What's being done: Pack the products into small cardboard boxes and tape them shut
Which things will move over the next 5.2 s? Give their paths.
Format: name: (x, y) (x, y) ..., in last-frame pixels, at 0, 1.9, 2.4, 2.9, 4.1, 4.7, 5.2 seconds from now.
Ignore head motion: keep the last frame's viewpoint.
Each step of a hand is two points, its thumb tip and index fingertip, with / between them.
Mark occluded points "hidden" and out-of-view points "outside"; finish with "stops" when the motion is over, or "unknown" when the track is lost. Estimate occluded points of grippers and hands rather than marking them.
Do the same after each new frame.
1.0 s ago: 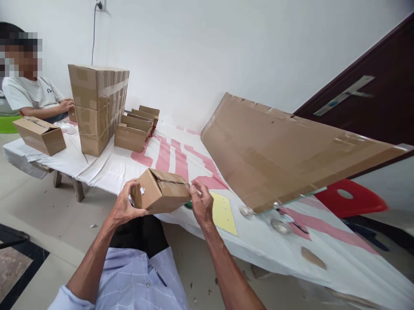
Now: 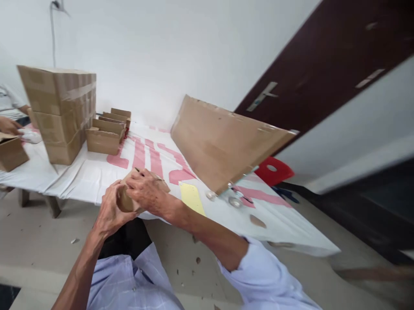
small cardboard box: (139, 189) hidden hidden (125, 188) (109, 190) (120, 196) (120, 199)
right hand: (129, 195)/(128, 193) (190, 180)/(190, 182) (190, 182)/(188, 185) (190, 179)/(184, 179) (118, 218)/(132, 190) (153, 201)/(149, 192) (159, 193)/(157, 193)

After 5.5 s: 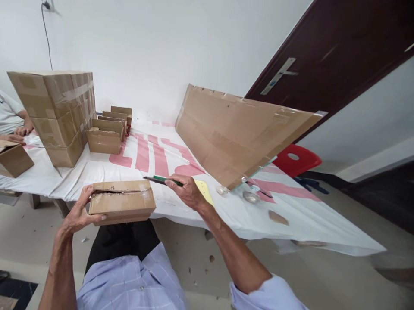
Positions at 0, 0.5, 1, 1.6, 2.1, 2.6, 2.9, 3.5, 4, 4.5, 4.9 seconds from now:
small cardboard box: (122, 201) (122, 202) (123, 201) (124, 197) (125, 198) (125, 200) (126, 199) (125, 199) (128, 198) (134, 199) (135, 199)
green utility knife: (164, 181) (154, 184) (180, 175) (172, 197) stops
left hand: (105, 213)/(102, 191) (106, 214)/(102, 192) (105, 215)/(101, 184) (109, 211)/(98, 178) (111, 212)/(99, 178) (111, 212)/(99, 178) (111, 213)/(100, 179) (112, 212)/(100, 178) (119, 213)/(107, 178) (124, 215)/(112, 179) (124, 215)/(113, 179)
right hand: (165, 181)/(163, 185) (149, 185)/(159, 189) (174, 177)/(176, 177) (157, 183)/(151, 180) (151, 188)/(147, 191) (149, 188)/(147, 192) (150, 186)/(148, 193) (150, 186)/(149, 194) (133, 190)/(127, 189) (122, 193)/(119, 197) (121, 192)/(120, 198)

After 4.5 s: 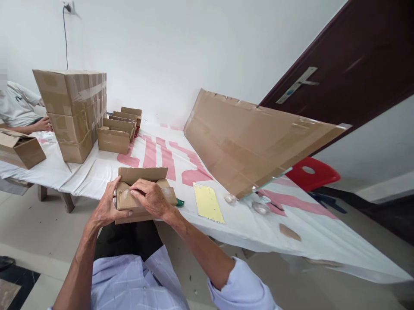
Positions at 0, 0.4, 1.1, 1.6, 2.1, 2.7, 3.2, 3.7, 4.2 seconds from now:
small cardboard box: (142, 197) (143, 197) (144, 196) (145, 194) (143, 195) (142, 194) (141, 192) stops
left hand: (131, 212)/(121, 176) (132, 212)/(122, 176) (129, 212)/(121, 176) (128, 209)/(122, 177) (131, 211)/(122, 178) (131, 207)/(121, 175) (131, 200)/(120, 171) stops
right hand: (131, 190)/(128, 194) (130, 189)/(128, 195) (131, 194)/(126, 197) (124, 207)/(120, 213) (139, 189)/(135, 190) (167, 185)/(167, 184) (226, 191)/(229, 194) (226, 195)/(227, 198) (238, 188)/(239, 189)

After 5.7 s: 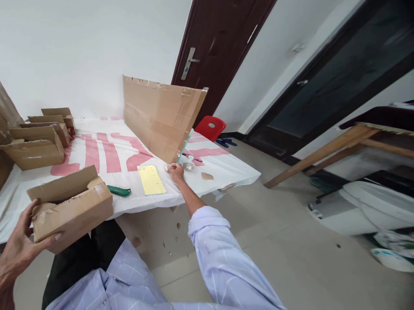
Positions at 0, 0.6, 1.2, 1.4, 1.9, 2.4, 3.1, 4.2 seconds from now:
small cardboard box: (72, 210) (74, 211) (73, 216) (73, 216) (74, 217) (66, 218) (68, 222) (73, 214)
pink wet wipes pack: hidden hidden hidden hidden hidden (72, 219) (75, 221) (59, 192)
left hand: (58, 228)/(39, 199) (60, 230)/(40, 201) (57, 243)/(40, 206) (58, 244)/(41, 206) (56, 245)/(42, 205) (58, 242)/(43, 205) (58, 246)/(43, 208) (61, 229)/(43, 192)

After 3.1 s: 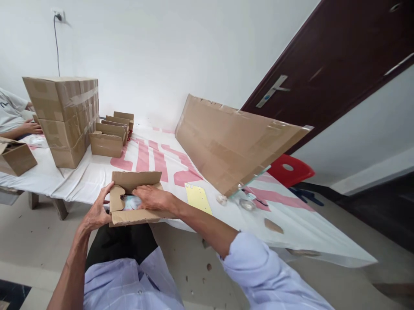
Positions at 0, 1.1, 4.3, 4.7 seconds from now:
small cardboard box: (135, 200) (137, 195) (135, 191) (135, 191)
pink wet wipes pack: (133, 202) (141, 174) (145, 207) (149, 189)
left hand: (120, 216)/(114, 182) (123, 203)/(115, 170) (149, 231)/(144, 204) (137, 217)/(127, 166)
right hand: (138, 207)/(134, 199) (149, 179)/(137, 162) (165, 231)/(164, 184) (161, 189)/(158, 170)

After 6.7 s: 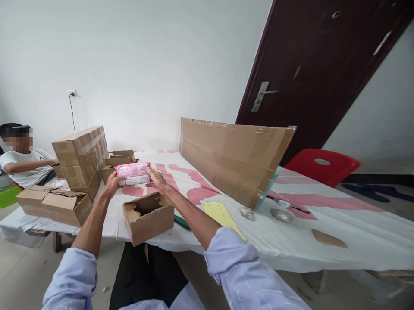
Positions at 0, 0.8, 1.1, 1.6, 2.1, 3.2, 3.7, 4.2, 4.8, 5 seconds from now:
small cardboard box: (149, 219) (149, 219) (149, 219) (155, 216) (150, 211) (119, 183) (122, 165) stops
pink wet wipes pack: (133, 174) (136, 158) (131, 166) (118, 185) hidden hidden hidden hidden hidden hidden
left hand: (127, 178)/(126, 172) (124, 160)/(127, 154) (125, 170)/(123, 160) (116, 186)/(111, 182) unknown

